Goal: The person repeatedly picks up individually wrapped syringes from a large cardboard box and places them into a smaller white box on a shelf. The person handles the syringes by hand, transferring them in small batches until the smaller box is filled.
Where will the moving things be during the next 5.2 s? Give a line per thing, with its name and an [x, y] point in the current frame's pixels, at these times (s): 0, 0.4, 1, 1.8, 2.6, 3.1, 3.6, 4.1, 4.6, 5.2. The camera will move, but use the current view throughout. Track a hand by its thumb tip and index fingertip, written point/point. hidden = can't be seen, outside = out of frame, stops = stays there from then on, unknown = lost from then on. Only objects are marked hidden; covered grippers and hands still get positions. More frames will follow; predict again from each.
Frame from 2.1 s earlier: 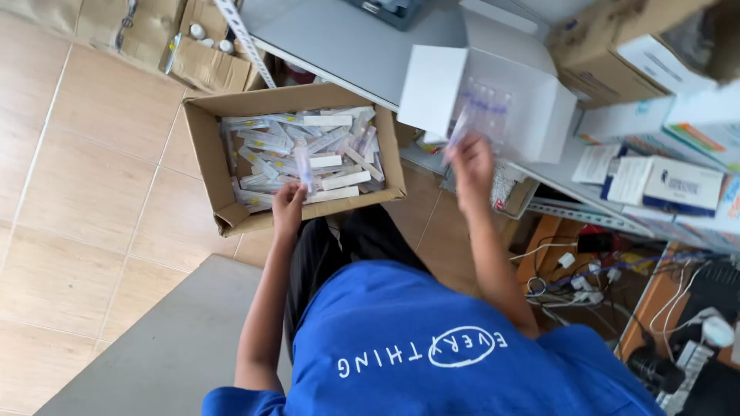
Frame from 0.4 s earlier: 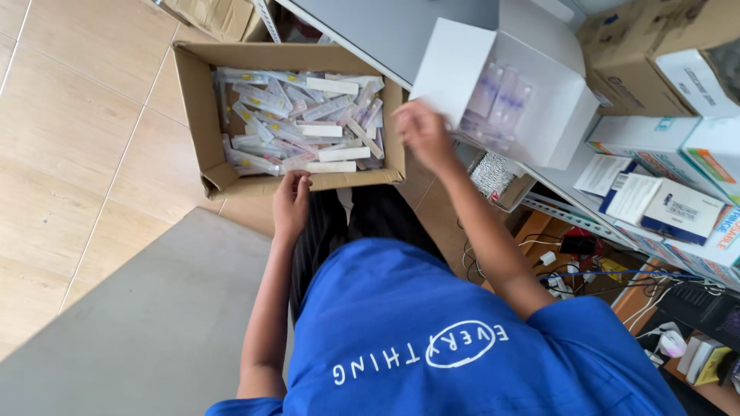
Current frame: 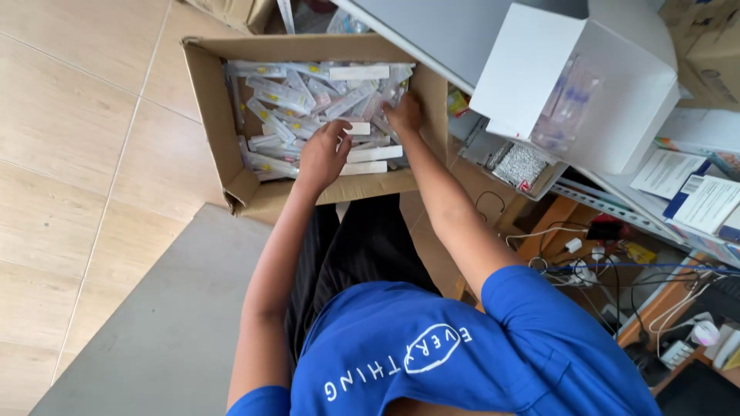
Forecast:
wrapped purple syringe: hidden hidden [390, 104] [544, 179] [614, 82] [709, 122] hidden hidden hidden hidden
wrapped purple syringe: hidden hidden hidden [505, 158] [556, 163] [625, 148] [636, 85] hidden hidden hidden
left hand: [348, 135]/[345, 127] [342, 163]/[342, 157] [336, 161]/[337, 156] [502, 172]/[505, 154] [555, 176]/[555, 162] [611, 171]/[609, 153] [593, 193]/[595, 179] [427, 198]/[414, 184] [339, 194]/[328, 181] [314, 182]/[308, 178]
right hand: [382, 105]/[402, 98] [381, 106]/[399, 83] [387, 113]/[394, 107] [536, 167]/[525, 139] [600, 85]/[608, 67] [619, 162]/[631, 154] [631, 84]/[649, 83] [614, 116]/[609, 96] [394, 121]/[411, 111] [395, 117]/[410, 100]

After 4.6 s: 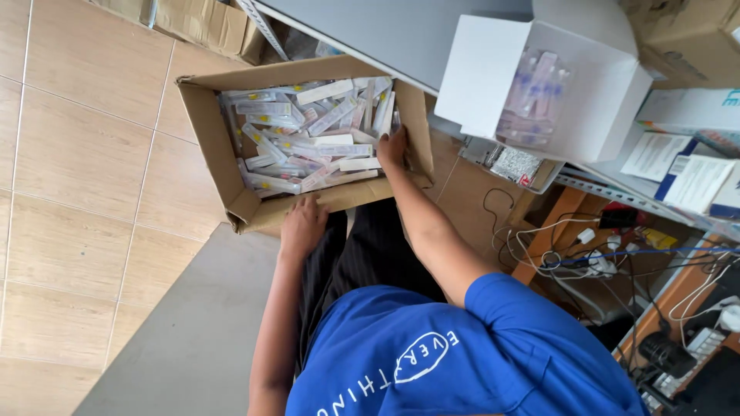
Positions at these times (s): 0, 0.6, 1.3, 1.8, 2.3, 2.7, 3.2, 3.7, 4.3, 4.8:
wrapped purple syringe: hidden hidden hidden hidden [334, 133] [412, 132] [624, 112] [591, 71] hidden hidden
wrapped purple syringe: hidden hidden hidden hidden hidden hidden [501, 150] [514, 155] [573, 148] [628, 101]
wrapped purple syringe: hidden [392, 113] [387, 136] [359, 135] [319, 166] [389, 139] [496, 139] [515, 137] [567, 127] [545, 109]
left hand: [328, 206]/[318, 195] [303, 197]/[299, 193] [303, 194]/[300, 192] [297, 191]/[295, 188] [288, 173]/[275, 156] [391, 159]/[388, 132] [497, 156]/[496, 147] [517, 151]/[516, 145] [568, 143]/[576, 131] [544, 122]/[551, 114]
right hand: [388, 131]/[404, 121] [386, 128]/[400, 111] [389, 155]/[397, 143] [349, 149]/[358, 135] [322, 151]/[317, 150] [414, 140]/[411, 127] [630, 114]/[629, 115] [603, 83]/[604, 72] [576, 156]/[589, 143] [617, 114]/[643, 99]

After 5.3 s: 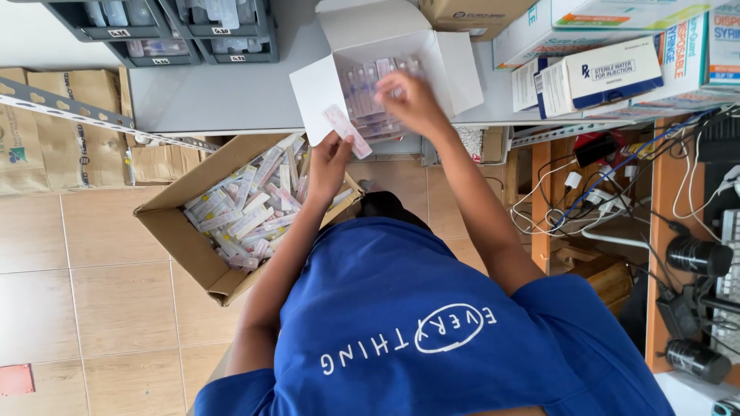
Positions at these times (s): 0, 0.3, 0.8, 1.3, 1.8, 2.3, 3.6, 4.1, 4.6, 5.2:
wrapped purple syringe: [347, 131] [359, 115] [356, 135] hidden hidden hidden hidden hidden hidden hidden
wrapped purple syringe: hidden hidden hidden hidden [288, 163] [286, 213] hidden hidden hidden hidden
wrapped purple syringe: hidden hidden hidden hidden hidden [267, 236] [404, 135] hidden hidden hidden
wrapped purple syringe: hidden hidden hidden hidden hidden hidden hidden hidden [273, 215] [260, 207]
left hand: [352, 139]/[357, 140] [359, 122]/[359, 117] [261, 184]/[263, 175] [246, 279]/[248, 272] [275, 225]/[268, 228] [266, 243]/[262, 240] [392, 136]/[396, 130] [353, 128]/[349, 118] [219, 298]/[220, 294] [255, 239]/[256, 233]
right hand: [376, 97]/[379, 85] [368, 115]/[356, 95] [365, 137]/[356, 128] [269, 177]/[272, 179] [284, 171]/[293, 167] [284, 217]/[291, 212] [469, 92]/[463, 88] [420, 110]/[414, 106] [280, 217]/[277, 215] [264, 214]/[264, 206]

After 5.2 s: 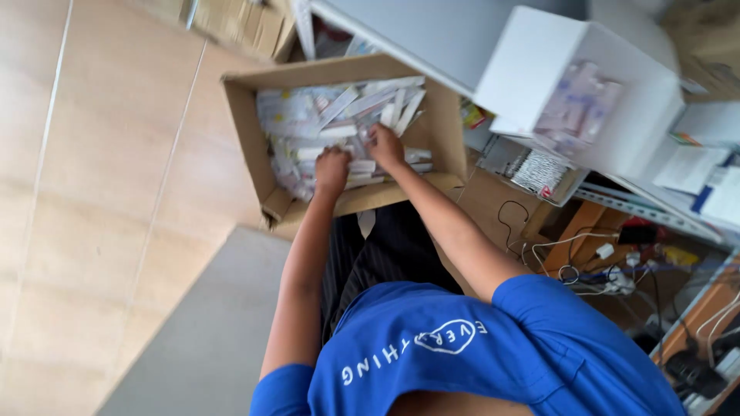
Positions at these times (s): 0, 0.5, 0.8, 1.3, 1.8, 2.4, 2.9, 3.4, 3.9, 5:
wrapped purple syringe: [364, 134] [615, 130] [554, 125] hidden hidden hidden hidden hidden hidden hidden
wrapped purple syringe: hidden [397, 187] [569, 157] [585, 83] hidden hidden hidden hidden hidden hidden
wrapped purple syringe: hidden hidden hidden hidden hidden hidden [402, 115] [482, 207] [529, 81] hidden
wrapped purple syringe: hidden hidden hidden hidden hidden hidden hidden [385, 142] [405, 157] hidden
left hand: [344, 166]/[348, 161] [393, 194]/[391, 181] [551, 168]/[561, 151] [565, 121]/[573, 117] [452, 145]/[453, 133] [319, 203]/[309, 200] [377, 151]/[379, 148] [392, 166]/[387, 161] [401, 167]/[404, 170] [557, 138]/[543, 120]
right hand: [365, 144]/[370, 135] [622, 135]/[636, 122] [582, 155]/[577, 141] [724, 178]/[724, 166] [584, 180]/[575, 167] [375, 122]/[370, 109] [405, 121]/[406, 120] [495, 219]/[484, 210] [545, 78]/[542, 70] [616, 176]/[616, 162]

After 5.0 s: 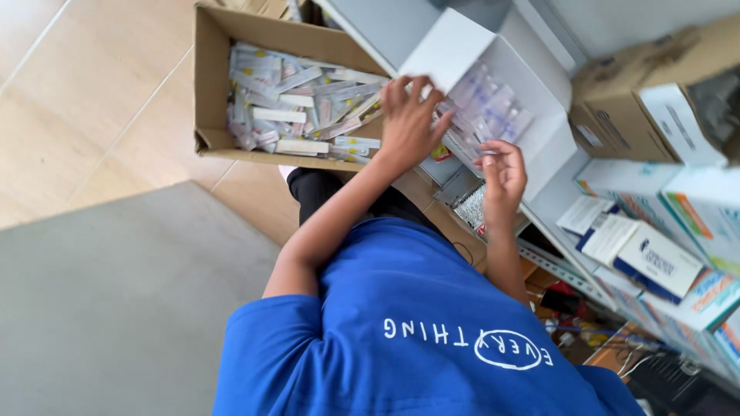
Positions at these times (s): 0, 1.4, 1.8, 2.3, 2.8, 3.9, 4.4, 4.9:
wrapped purple syringe: hidden [260, 116] [301, 118] [467, 96] hidden hidden hidden hidden
wrapped purple syringe: hidden hidden [247, 139] [355, 113] [466, 72] hidden hidden hidden
left hand: [450, 116]/[441, 96] [248, 136]/[248, 138] [249, 142]/[245, 135] [350, 123]/[347, 114] [473, 98]/[474, 88] [234, 132]/[239, 131] [232, 129]/[235, 119] [239, 124]/[258, 109]
right hand: [488, 157]/[490, 145] [267, 124]/[266, 116] [305, 117]/[305, 109] [478, 102]/[467, 93] [520, 151]/[529, 137] [251, 148]/[243, 144] [315, 138]/[318, 131] [300, 139]/[306, 134]

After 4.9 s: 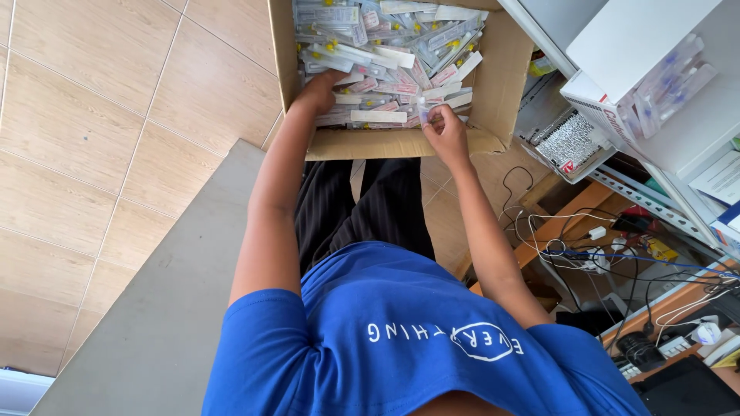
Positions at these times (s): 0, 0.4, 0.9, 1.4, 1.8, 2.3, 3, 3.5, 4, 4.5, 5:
wrapped purple syringe: [422, 111] [431, 112] [520, 153] [683, 60] hidden hidden hidden hidden hidden hidden hidden
wrapped purple syringe: hidden hidden [380, 115] [587, 85] [726, 61] hidden hidden hidden hidden hidden hidden
wrapped purple syringe: hidden hidden hidden hidden hidden hidden hidden [383, 72] [400, 83] [426, 77] [426, 94]
left hand: [327, 95]/[347, 73] [330, 107]/[330, 107] [384, 121]/[383, 106] [568, 113]/[571, 92] [710, 77]/[721, 47] outside [265, 126]/[269, 121] [331, 99]/[334, 98] [330, 116]/[329, 115] [331, 114]/[341, 108] [350, 129]/[345, 118]
right hand: [424, 123]/[431, 116] [429, 124]/[439, 116] [516, 162]/[527, 157] [668, 55]/[691, 48] outside outside [293, 108]/[283, 100] [378, 80]/[391, 65] [400, 95]/[405, 77] [420, 86]/[421, 83] [416, 100]/[420, 94]

